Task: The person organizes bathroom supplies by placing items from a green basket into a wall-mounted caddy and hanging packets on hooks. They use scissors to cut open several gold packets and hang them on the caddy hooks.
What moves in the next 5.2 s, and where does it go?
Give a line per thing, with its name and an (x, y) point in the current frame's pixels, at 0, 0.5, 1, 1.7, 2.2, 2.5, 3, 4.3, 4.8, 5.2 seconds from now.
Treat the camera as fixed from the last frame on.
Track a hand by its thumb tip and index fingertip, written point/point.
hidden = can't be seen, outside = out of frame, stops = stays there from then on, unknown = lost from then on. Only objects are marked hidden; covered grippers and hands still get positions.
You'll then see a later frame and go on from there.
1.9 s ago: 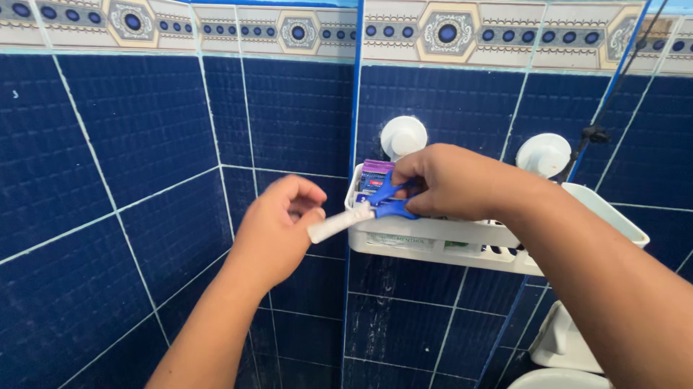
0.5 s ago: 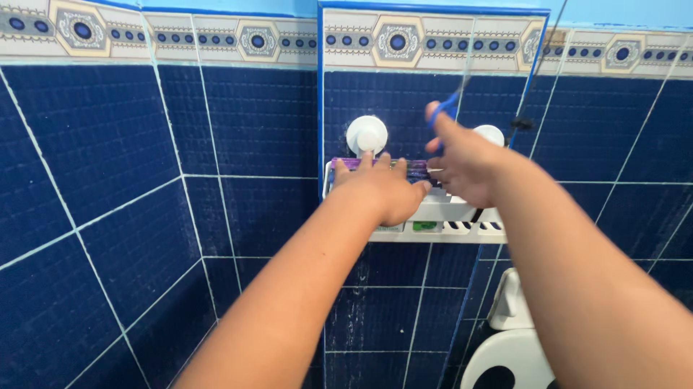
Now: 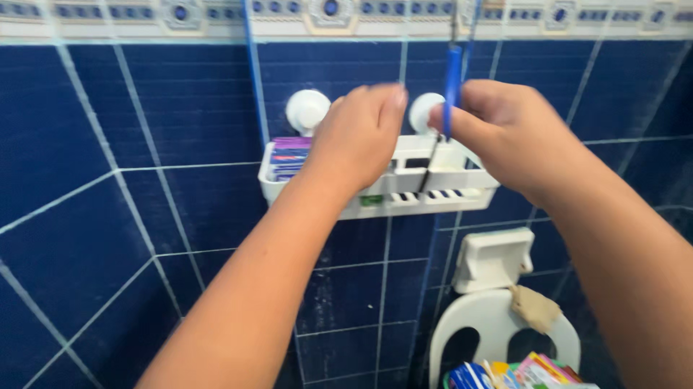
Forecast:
blue-handled scissors: (454, 67) (529, 241) (454, 376) outside outside hidden hidden hidden hidden hidden
clipped bunch of yellow, pink and blue pad packs: (482, 378) (482, 378) outside (530, 380) (534, 361) (516, 337) (461, 280) (459, 266) (450, 275) (424, 272)
left hand: (405, 91)/(402, 101) (528, 256)/(515, 256) (457, 387)/outside outside outside/(450, 373) (427, 289)/(419, 278) (407, 167)/(403, 143) (430, 177)/(420, 171) (407, 199)/(401, 198) (367, 261)/(351, 240)
right hand: (436, 117)/(440, 127) (521, 294)/(513, 282) outside (532, 337)/(526, 333) (541, 314)/(534, 311) (510, 260)/(500, 256) (451, 179)/(461, 172) (432, 161)/(434, 160) (462, 202)/(453, 191) (472, 205)/(454, 193)

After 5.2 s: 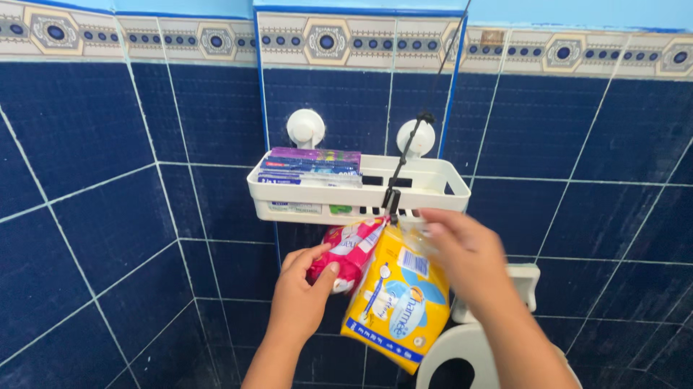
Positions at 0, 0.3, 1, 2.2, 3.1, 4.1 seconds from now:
left hand: (335, 268)/(327, 248) (345, 280)/(338, 270) (378, 285)/(347, 250) (330, 262)/(312, 235) (355, 337)/(358, 334) outside
right hand: (433, 229)/(423, 217) (433, 309)/(451, 266) (417, 301)/(440, 261) (507, 270)/(488, 250) (566, 296)/(517, 293) outside

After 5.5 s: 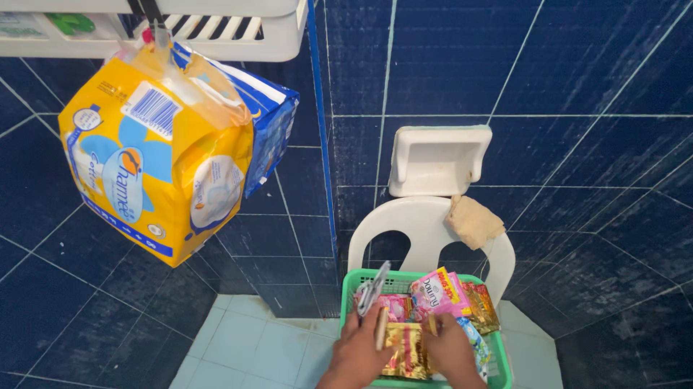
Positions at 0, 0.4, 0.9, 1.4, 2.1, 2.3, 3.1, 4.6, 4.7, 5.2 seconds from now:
blue-green Hygienix sachet: (472, 340) (472, 340) (446, 336) (460, 338) (445, 137) outside outside outside outside outside
white Gard shampoo sachets: (374, 290) (382, 281) (387, 290) (390, 311) hidden hidden hidden hidden hidden hidden
gold foil sachets: (403, 349) (389, 337) (394, 341) (446, 358) stops
left hand: (394, 354)/(374, 299) (392, 347)/(374, 290) (387, 361)/(386, 298) (406, 384)/(415, 324) (444, 183)/(430, 120) (346, 4)/outside outside outside outside outside
right hand: (426, 332)/(436, 324) (383, 321)/(379, 313) (447, 364)/(469, 332) (446, 339)/(458, 328) (457, 135)/(445, 121) outside outside outside outside outside

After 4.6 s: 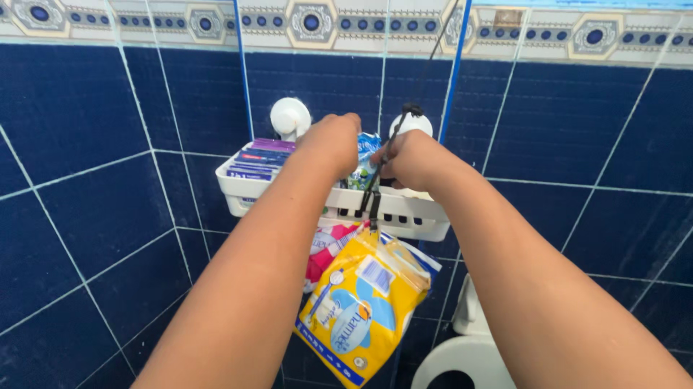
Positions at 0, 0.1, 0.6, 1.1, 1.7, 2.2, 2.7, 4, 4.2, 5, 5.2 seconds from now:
blue-green Hygienix sachet: (365, 162) (364, 162) (365, 167) (359, 188) (359, 188) (359, 188) (359, 188) hidden hidden hidden hidden
left hand: (342, 154)/(353, 131) (343, 155)/(355, 130) (344, 162)/(355, 123) (381, 85)/(379, 60) (565, 346)/(553, 348) outside outside outside outside outside outside
right hand: (381, 172)/(371, 165) (382, 174)/(375, 169) (386, 182)/(379, 180) (411, 159)/(402, 149) (542, 368)/(538, 366) outside outside outside outside outside outside

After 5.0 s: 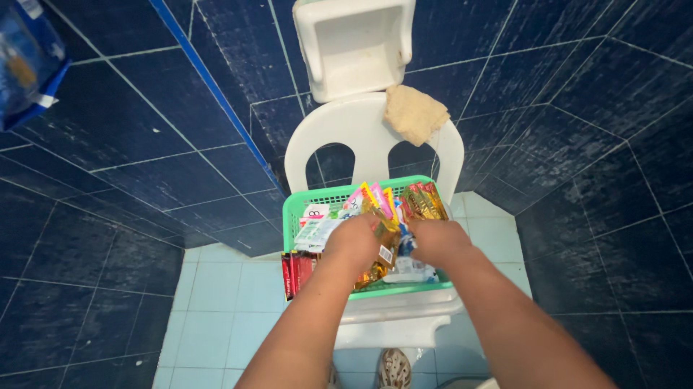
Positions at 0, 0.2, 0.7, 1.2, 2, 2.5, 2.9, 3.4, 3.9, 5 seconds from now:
white-blue Hygienix sachet: (404, 232) (404, 232) (414, 244) (394, 252) (355, 225) (365, 235) (342, 232) (325, 232) (337, 225) (318, 223)
blue-green Hygienix sachet: (410, 271) (410, 271) (410, 271) (416, 251) (425, 215) (403, 177) (357, 205) (360, 210) (365, 218) (348, 224)
gold foil sachets: (383, 246) (387, 251) (386, 270) stops
left hand: (376, 236)/(379, 222) (379, 244)/(375, 238) (399, 266)/(384, 219) (379, 260)/(379, 248) (352, 218)/(360, 206) (352, 203)/(384, 201) (352, 187)/(363, 188) (352, 185)/(356, 181) (350, 185)/(360, 189) (341, 206)/(342, 195)
right hand: (417, 257)/(416, 238) (426, 246)/(423, 232) (403, 228)/(404, 228) (418, 261)/(416, 252) (440, 198)/(435, 198) (426, 163)/(417, 166) (373, 246)/(368, 234) (365, 220)/(380, 219) (366, 228)/(378, 219) (428, 255)/(424, 247)

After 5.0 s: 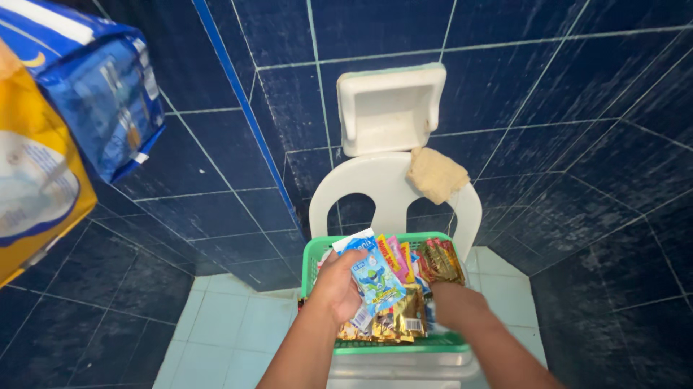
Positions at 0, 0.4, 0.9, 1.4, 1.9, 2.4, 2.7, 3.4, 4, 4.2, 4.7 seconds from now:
blue-green Hygienix sachet: (371, 272) (376, 263) (416, 280) (421, 272) (373, 213) outside hidden outside outside hidden hidden
white-blue Hygienix sachet: (431, 313) (445, 254) (387, 269) (381, 256) (329, 212) hidden hidden hidden hidden hidden hidden
left hand: (362, 251)/(365, 241) (372, 248)/(367, 230) (360, 212)/(382, 213) (391, 247)/(381, 206) (333, 189)/(301, 140) unknown
right hand: (443, 309)/(439, 300) (467, 252)/(446, 241) (395, 242)/(349, 213) (404, 175)/(399, 154) (369, 190)/(381, 124) unknown

